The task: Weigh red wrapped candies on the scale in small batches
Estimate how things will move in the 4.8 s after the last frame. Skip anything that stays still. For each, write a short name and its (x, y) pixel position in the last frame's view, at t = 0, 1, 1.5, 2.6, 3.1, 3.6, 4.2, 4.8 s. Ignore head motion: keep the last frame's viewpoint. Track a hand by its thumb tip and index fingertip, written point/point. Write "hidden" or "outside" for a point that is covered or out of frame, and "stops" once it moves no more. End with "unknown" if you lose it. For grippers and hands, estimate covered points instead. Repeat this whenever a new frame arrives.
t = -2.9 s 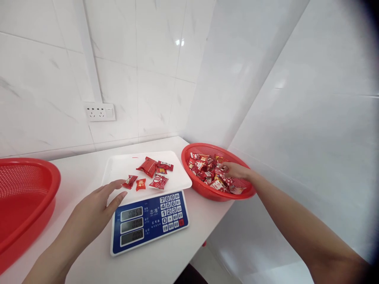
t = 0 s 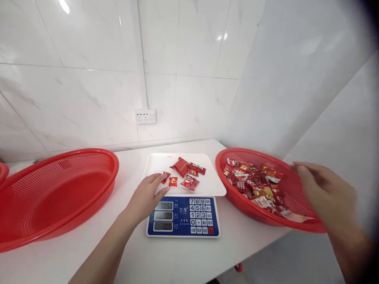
pair of small red and orange candies: (169, 179) (69, 208) (69, 208) (69, 208) hidden hidden hidden hidden
bunch of red wrapped candies: (188, 172) (188, 172) (197, 167) hidden (111, 183) stops
handful of red and orange candies: hidden hidden hidden hidden hidden hidden (249, 172) (212, 159)
left hand: (168, 186)/(169, 175) (167, 174)/(161, 162) (203, 175)/(200, 163) unknown
right hand: (303, 169)/(291, 166) (225, 210)/(221, 209) (225, 211)/(220, 210) (224, 212)/(219, 210) (262, 184)/(249, 181) (258, 189)/(251, 188) (249, 182)/(245, 175) (207, 156)/(207, 151)

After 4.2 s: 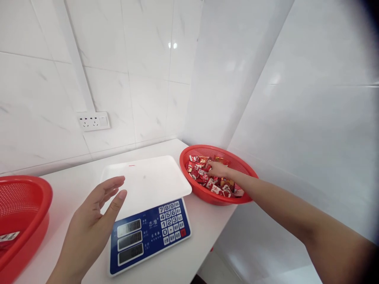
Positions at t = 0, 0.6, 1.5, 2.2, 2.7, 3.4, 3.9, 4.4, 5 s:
handful of red and orange candies: (207, 166) (175, 162) (137, 191) stops
handful of dark red candy packets: hidden hidden hidden hidden (203, 166) (205, 152) (154, 170) (155, 176) (151, 190)
left hand: (123, 189)/(120, 180) (128, 193)/(128, 184) (130, 200)/(129, 188) (123, 193)/(123, 183) (123, 193)/(123, 183) (126, 194)/(127, 185) (122, 199)/(126, 188) (129, 206)/(131, 192) (137, 210)/(138, 195)
right hand: (208, 176)/(205, 170) (170, 161)/(170, 155) (193, 167)/(190, 159) (209, 175)/(201, 170) (219, 186)/(215, 176) (199, 157)/(201, 153) (155, 174)/(155, 166) (159, 167)/(153, 162) (164, 170)/(157, 172)

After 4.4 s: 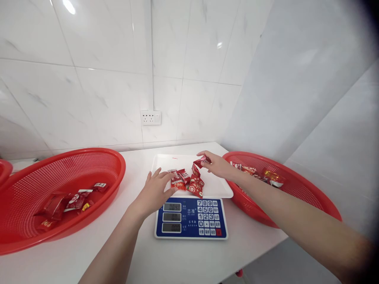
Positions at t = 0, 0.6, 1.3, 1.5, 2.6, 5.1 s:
handful of dark red candy packets: (198, 170) (195, 180) (196, 179) (196, 178) (198, 176) (203, 175)
left hand: (176, 187)/(177, 177) (184, 192)/(182, 182) (183, 194)/(181, 180) (184, 195)/(183, 181) (185, 194)/(184, 186) (170, 175)/(170, 172)
right hand: (202, 163)/(197, 157) (206, 167)/(198, 167) (193, 185)/(187, 171) (194, 184)/(187, 172) (203, 186)/(198, 179) unknown

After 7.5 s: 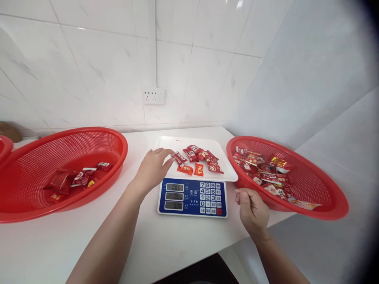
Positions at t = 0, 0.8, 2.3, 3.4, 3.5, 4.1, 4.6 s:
red plastic basket: (5, 148) hidden hidden (13, 175) (21, 176) (101, 160) (101, 160)
left hand: (173, 157)/(175, 155) (186, 168)/(184, 160) (183, 165)/(181, 157) (93, 166)/(76, 156) (105, 168)/(91, 157) (159, 169)/(155, 156) (190, 168)/(188, 165)
right hand: (240, 193)/(234, 192) (212, 174)/(210, 162) (217, 178)/(212, 168) (248, 194)/(242, 203) (248, 194)/(242, 203) (245, 195)/(241, 204) (245, 195)/(241, 205)

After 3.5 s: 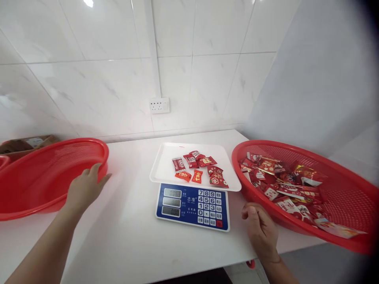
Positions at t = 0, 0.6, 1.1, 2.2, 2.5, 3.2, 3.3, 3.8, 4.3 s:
handful of red and orange candies: (181, 169) (181, 169) (183, 168) (128, 178) stops
small orange candy: (197, 176) (197, 176) (197, 176) (197, 176) (193, 171) (195, 176) (191, 169) (121, 159) (121, 159)
red plastic basket: (50, 175) (106, 164) stops
left hand: (111, 171)/(103, 161) (155, 174)/(154, 162) (187, 175)/(187, 171) (206, 178)/(199, 159) (195, 167)/(192, 164) (193, 180)/(193, 177) (187, 171)/(188, 169) (193, 163)/(188, 147) (218, 172)/(212, 161)
right hand: (250, 207)/(245, 216) (247, 208)/(243, 218) (247, 207)/(243, 218) (247, 208)/(242, 218) (244, 208)/(239, 217) stops

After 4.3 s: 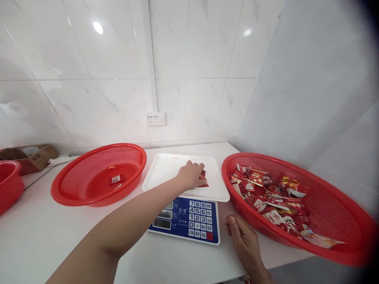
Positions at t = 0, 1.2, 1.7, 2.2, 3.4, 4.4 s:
handful of dark red candy packets: (201, 177) (122, 176) stops
large red candy packet: hidden hidden hidden (246, 171) (174, 175) (174, 175)
red, white and gold candy packet: hidden hidden hidden hidden (192, 151) (154, 164)
red and white candy packet: hidden hidden hidden hidden (200, 158) (188, 167)
left hand: (208, 183)/(203, 172) (172, 172)/(169, 158) (163, 170)/(162, 159) (162, 171)/(161, 158) (160, 172)/(163, 164) (152, 161)/(150, 155)
right hand: (230, 218)/(226, 228) (236, 187)/(231, 179) (248, 180)/(251, 181) (269, 189)/(259, 183) (192, 146)/(191, 148) (190, 164)/(187, 158)

